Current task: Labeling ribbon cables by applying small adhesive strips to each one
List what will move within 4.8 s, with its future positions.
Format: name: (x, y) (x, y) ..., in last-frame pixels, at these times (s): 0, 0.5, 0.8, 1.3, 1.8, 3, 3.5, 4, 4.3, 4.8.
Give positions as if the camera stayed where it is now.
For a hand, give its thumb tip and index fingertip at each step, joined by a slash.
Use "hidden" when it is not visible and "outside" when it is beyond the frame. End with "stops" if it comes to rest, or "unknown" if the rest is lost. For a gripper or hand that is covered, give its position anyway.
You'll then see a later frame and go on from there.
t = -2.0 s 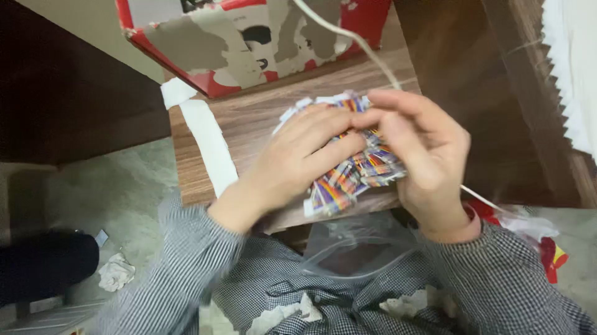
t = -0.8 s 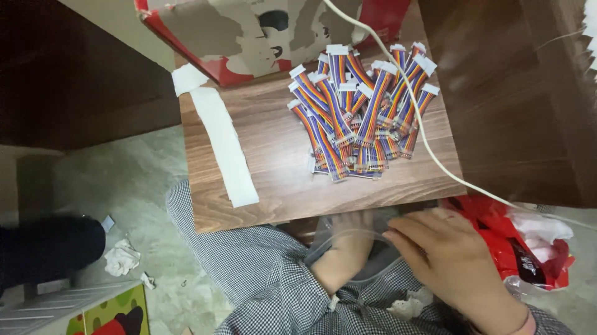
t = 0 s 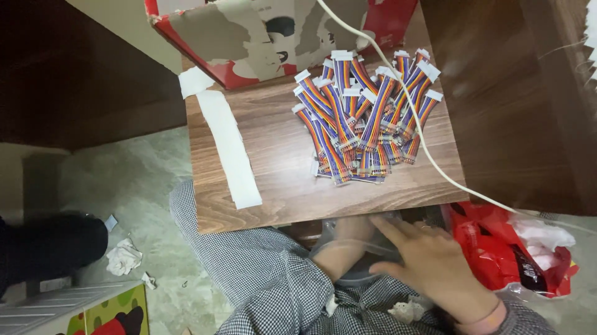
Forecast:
bunch of rainbow ribbon cables: hidden hidden (371, 239) (357, 238) (266, 122) (290, 135) stops
clear zip bag: (359, 249) (356, 251) (354, 253) (379, 260) (352, 249) stops
rainbow ribbon cable: hidden hidden hidden hidden hidden (333, 90) (331, 198) (328, 233) (309, 253) (333, 198)
left hand: (372, 224)/(367, 221) (371, 230)/(372, 220) (357, 241)/(355, 241) (346, 267)/(339, 225) (283, 131)/(275, 122) (293, 150)/(289, 112) (323, 202)/(321, 204) (322, 241)/(332, 212) (303, 264)/(304, 257) (220, 202)/(220, 196)
right hand: (372, 270)/(377, 214) (388, 233)/(386, 225) (384, 233)/(384, 222) (399, 229)/(390, 216) (355, 141)/(359, 121) (358, 117)/(362, 105) (347, 204)/(335, 187) (339, 238)/(329, 244) (327, 263)/(318, 269) (337, 210)/(329, 208)

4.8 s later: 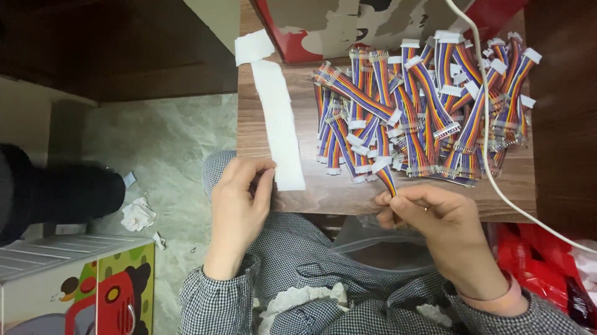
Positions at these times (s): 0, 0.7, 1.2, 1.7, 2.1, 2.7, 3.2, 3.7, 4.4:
rainbow ribbon cable: (392, 192) (388, 194) (389, 191) (388, 192) (389, 191) (388, 217) (383, 207) (375, 207) (380, 250)
small white adhesive strip: hidden hidden hidden hidden hidden (356, 229) (381, 226) (372, 218) (385, 235)
left hand: (270, 175)/(270, 168) (271, 171)/(273, 165) (269, 170)/(268, 164) (279, 170)/(275, 166) (289, 181)/(288, 176) (364, 239)/(336, 164) (394, 235)/(378, 241) (382, 227)/(361, 234) (384, 263)/(389, 260)
right hand: (396, 205)/(385, 201) (394, 206)/(381, 201) (393, 203)/(382, 199) (392, 205)/(380, 198) (392, 205)/(381, 195) (400, 232)/(387, 235) (397, 243)/(394, 216) (394, 239)/(389, 221) (404, 271)/(407, 266)

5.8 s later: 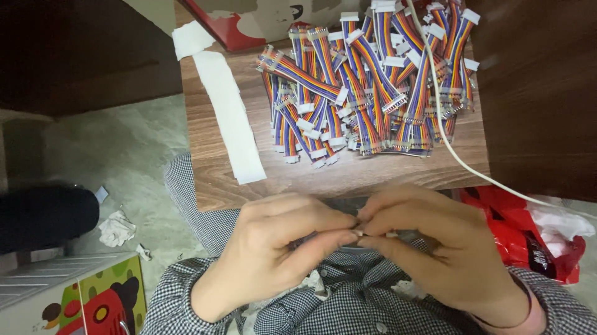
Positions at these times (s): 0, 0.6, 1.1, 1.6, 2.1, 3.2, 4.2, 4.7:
rainbow ribbon cable: (356, 234) (365, 249) (349, 258) (358, 239) (340, 239) hidden hidden hidden
rainbow ribbon cable: (303, 78) (303, 78) (303, 78) (303, 78) (303, 78) hidden (332, 237) (348, 180)
small white adhesive strip: (357, 233) (360, 248) (342, 256) (355, 243) (344, 239) hidden hidden hidden
left hand: (346, 240)/(350, 229) (348, 251)/(343, 244) (344, 286)/(334, 233) (340, 244)/(346, 230) (331, 244)/(338, 228) (333, 88)/(354, 62) (334, 246)/(333, 238) (219, 168)/(220, 158)
right hand: (368, 248)/(366, 236) (355, 269)/(333, 233) (372, 277)/(352, 251) (367, 243)/(354, 235) (360, 247)/(350, 239) (377, 212)/(349, 184) (341, 247)/(331, 254) (350, 190)/(338, 192)

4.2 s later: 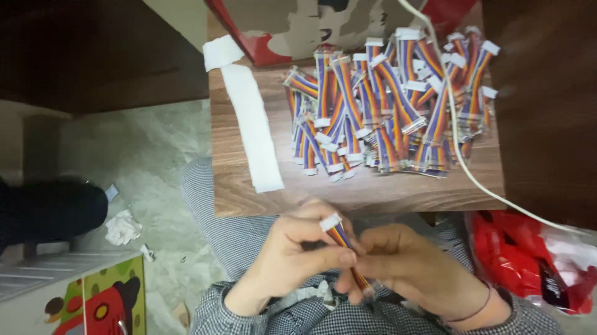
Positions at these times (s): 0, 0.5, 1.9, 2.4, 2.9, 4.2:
rainbow ribbon cable: (347, 253) (362, 197) (359, 191) (358, 192) (356, 194) (365, 205)
left hand: (353, 263)/(352, 254) (243, 178)/(245, 168) (252, 169)/(246, 166) (252, 171)/(248, 170) (263, 183)/(262, 177) (371, 225)/(361, 232)
right hand: (358, 264)/(347, 270) (368, 208)/(355, 209) (366, 205)/(354, 203) (363, 205)/(353, 202) (362, 208)/(353, 202) (381, 226)/(374, 208)

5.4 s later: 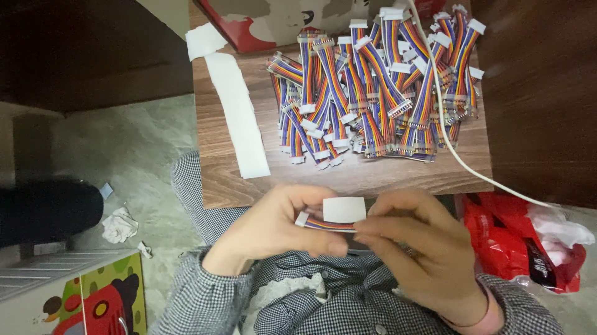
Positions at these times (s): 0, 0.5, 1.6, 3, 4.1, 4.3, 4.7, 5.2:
rainbow ribbon cable: (340, 227) (362, 248) (353, 252) hidden hidden hidden hidden hidden
rainbow ribbon cable: (308, 73) (308, 73) (308, 73) (307, 93) (345, 229) (342, 223) (364, 181) (359, 181)
small white adhesive strip: (344, 210) (360, 247) (352, 251) hidden hidden hidden hidden hidden
left hand: (340, 252)/(349, 225) (360, 261)/(341, 258) (353, 253)/(331, 253) (311, 132)/(323, 115) (340, 237)/(344, 229) (338, 230)/(338, 229) (227, 173)/(227, 161) (236, 161)/(234, 157)
right hand: (366, 239)/(360, 229) (375, 255)/(363, 249) (361, 263)/(356, 242) (397, 188)/(387, 138) (350, 236)/(332, 245) (346, 235)/(331, 243) (366, 193)/(354, 188) (362, 194)/(352, 185)

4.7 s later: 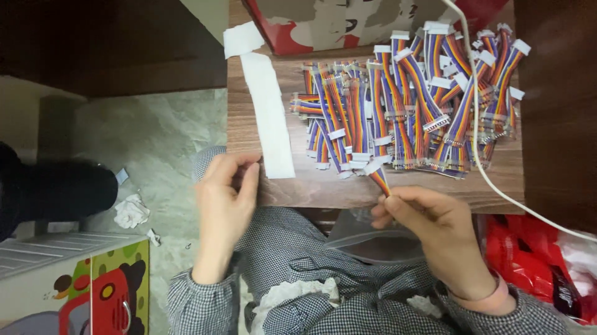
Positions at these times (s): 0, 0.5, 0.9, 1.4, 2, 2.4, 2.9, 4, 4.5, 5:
rainbow ribbon cable: (386, 191) (382, 191) (381, 191) (381, 191) (381, 193) (367, 209) (382, 203) (348, 216) (365, 236) (375, 255)
small white adhesive strip: hidden hidden hidden hidden (283, 180) (334, 238) (373, 225) (354, 236) (368, 224) (377, 248)
left hand: (254, 171)/(254, 159) (263, 159)/(262, 156) (272, 164)/(267, 163) (264, 156)/(261, 153) (282, 199)/(281, 188) (337, 240)/(324, 224) (383, 237)/(373, 239) (364, 206)/(360, 202) (366, 243)/(370, 241) (378, 278)/(362, 260)
right hand: (392, 204)/(379, 198) (387, 205)/(378, 194) (386, 205)/(376, 196) (386, 205)/(377, 195) (387, 208)/(379, 197) (373, 220)/(354, 222) (392, 225)/(385, 205) (364, 255)/(366, 244) (388, 253)/(382, 246) (389, 255)/(382, 246)

